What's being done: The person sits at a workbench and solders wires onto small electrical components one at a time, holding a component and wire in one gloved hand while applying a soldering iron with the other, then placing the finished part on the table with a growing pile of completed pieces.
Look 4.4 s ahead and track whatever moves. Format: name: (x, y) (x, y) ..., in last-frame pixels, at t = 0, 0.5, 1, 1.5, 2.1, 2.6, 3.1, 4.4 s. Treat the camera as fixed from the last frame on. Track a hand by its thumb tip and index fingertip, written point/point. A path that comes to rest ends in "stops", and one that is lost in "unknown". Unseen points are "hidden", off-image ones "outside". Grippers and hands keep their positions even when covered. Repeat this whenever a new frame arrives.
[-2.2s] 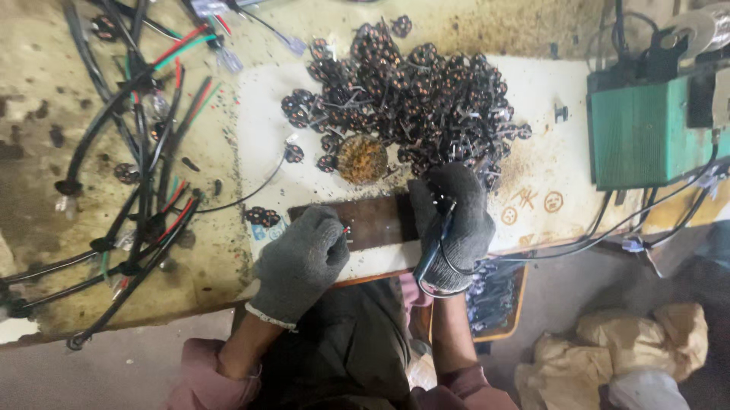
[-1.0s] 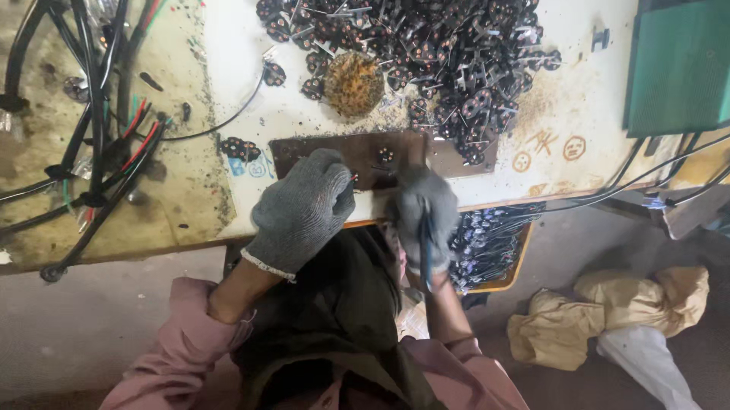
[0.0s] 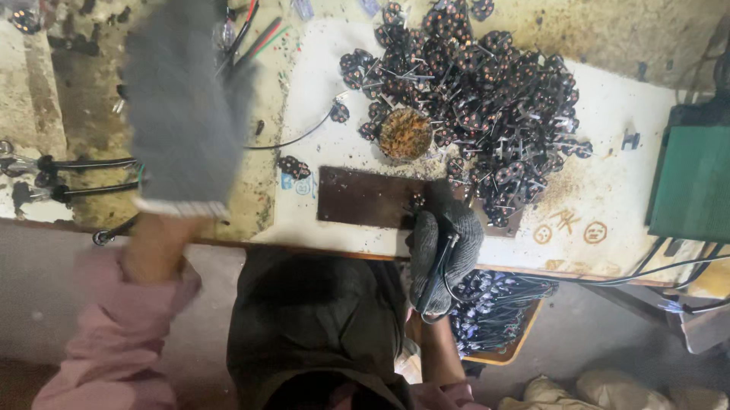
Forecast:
soldering iron: (447, 253) (456, 273) (412, 269) (415, 271) (415, 281) (418, 293) (417, 285) (431, 255)
black cable with red, green and white wires: hidden (357, 271) (349, 238) (346, 246) (347, 256) (354, 258) (348, 263) (337, 202)
small black round connector: (417, 202) (417, 202) (417, 202) (417, 202) (417, 202) (417, 202) (417, 202) (393, 215)
left hand: (263, 110)/(229, 60) (342, 283)/(356, 258) (336, 246)/(335, 239) (341, 254)/(340, 239) (331, 259)/(339, 242) (336, 271)/(347, 248) (337, 274)/(341, 256) (354, 198)/(347, 190)
right hand: (424, 216)/(439, 195) (411, 242)/(415, 227) (389, 237)/(394, 231) (370, 246)/(397, 234) (362, 257)/(375, 243) (359, 269)/(368, 248) (368, 265)/(379, 245) (398, 228)/(411, 210)

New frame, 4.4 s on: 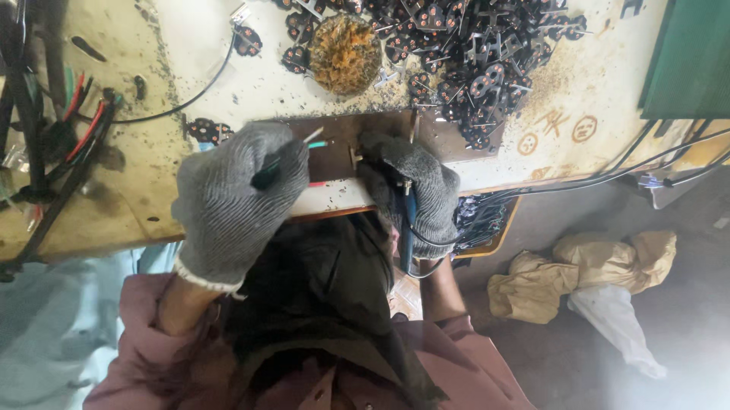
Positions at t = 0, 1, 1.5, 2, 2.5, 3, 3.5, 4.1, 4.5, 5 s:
soldering iron: (408, 194) (400, 224) (394, 227) (395, 222) (389, 221) (393, 220) (435, 227) (387, 210) (390, 234) (406, 209)
black cable with red, green and white wires: (285, 159) (323, 169) (330, 175) (332, 170) (332, 171) (329, 173) (324, 180) (315, 184) (315, 178) (332, 189)
small black round connector: (357, 158) (337, 155) (338, 153) (339, 152) (339, 153) (338, 156) (336, 169) (327, 173) (323, 160) (331, 164)
left hand: (305, 150)/(294, 141) (326, 184)/(318, 162) (334, 180)/(335, 157) (331, 180)/(331, 159) (331, 177)/(328, 157) (332, 181)/(328, 159) (329, 184)/(320, 179) (306, 187)/(305, 176) (317, 211)/(319, 194) (338, 204)/(342, 195)
right hand: (367, 169)/(377, 147) (374, 212)/(378, 198) (371, 211)/(371, 200) (373, 214)/(376, 197) (366, 217)/(367, 194) (387, 207)/(396, 177) (393, 191)/(410, 165) (341, 217)/(358, 177) (342, 221)/(344, 208) (358, 213)/(370, 189)

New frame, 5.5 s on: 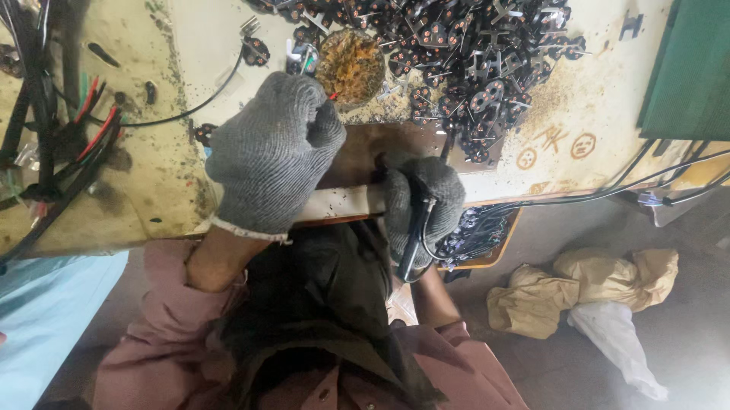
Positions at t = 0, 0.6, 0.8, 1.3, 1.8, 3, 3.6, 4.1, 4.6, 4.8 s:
soldering iron: (427, 207) (383, 216) (388, 207) (387, 209) (392, 204) (395, 232) (391, 238) (396, 236) (454, 228) (409, 219)
black cable with red, green and white wires: (317, 97) (340, 207) (336, 185) (330, 178) (331, 177) (335, 184) (336, 188) (336, 184) (334, 182) (292, 177)
small black round connector: (302, 55) (347, 183) (345, 169) (346, 170) (344, 170) (344, 174) (344, 177) (342, 173) (343, 173) (302, 174)
left hand: (333, 104)/(320, 91) (337, 209)/(332, 199) (329, 191)/(331, 177) (332, 177)/(328, 164) (329, 184)/(325, 166) (336, 188)/(330, 173) (339, 192)/(330, 178) (337, 191)/(329, 176) (331, 187)/(325, 178) (297, 178)/(291, 174)
right hand: (394, 169)/(406, 168) (361, 198)/(356, 171) (360, 179)/(369, 152) (346, 188)/(357, 163) (347, 187)/(366, 163) (370, 221)/(371, 207) (368, 223)/(371, 212) (370, 220)/(371, 207) (431, 199)/(448, 185) (363, 214)/(369, 202)

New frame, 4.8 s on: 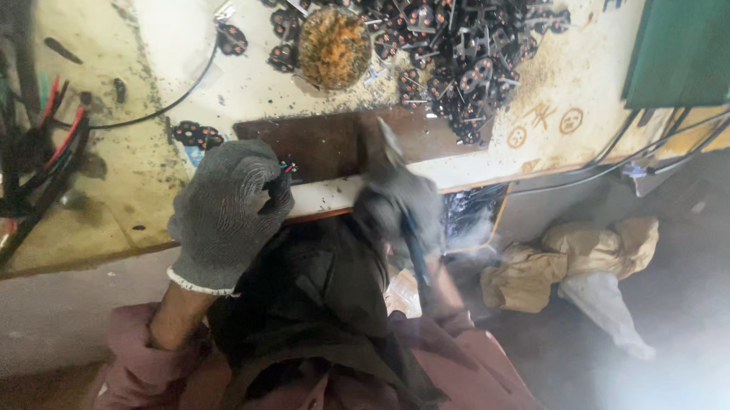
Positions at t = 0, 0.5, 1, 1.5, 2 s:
soldering iron: (405, 207) (423, 201) (397, 183) (384, 203) (386, 186)
black cable with red, green and white wires: (281, 173) (288, 173) (288, 168) (286, 165) (297, 182)
small black round connector: (291, 170) (297, 170) (297, 166) (295, 163) (334, 168)
small black round connector: hidden (370, 149) (377, 136) (359, 131) (352, 140)
left hand: (286, 174)/(279, 170) (290, 181)/(280, 174) (284, 176)/(278, 171) (289, 169)/(285, 165) (295, 198)/(279, 175)
right hand: (357, 205)/(363, 193) (387, 174)/(388, 154) (371, 158)/(378, 120) (370, 187)/(370, 164) (344, 166)/(358, 147)

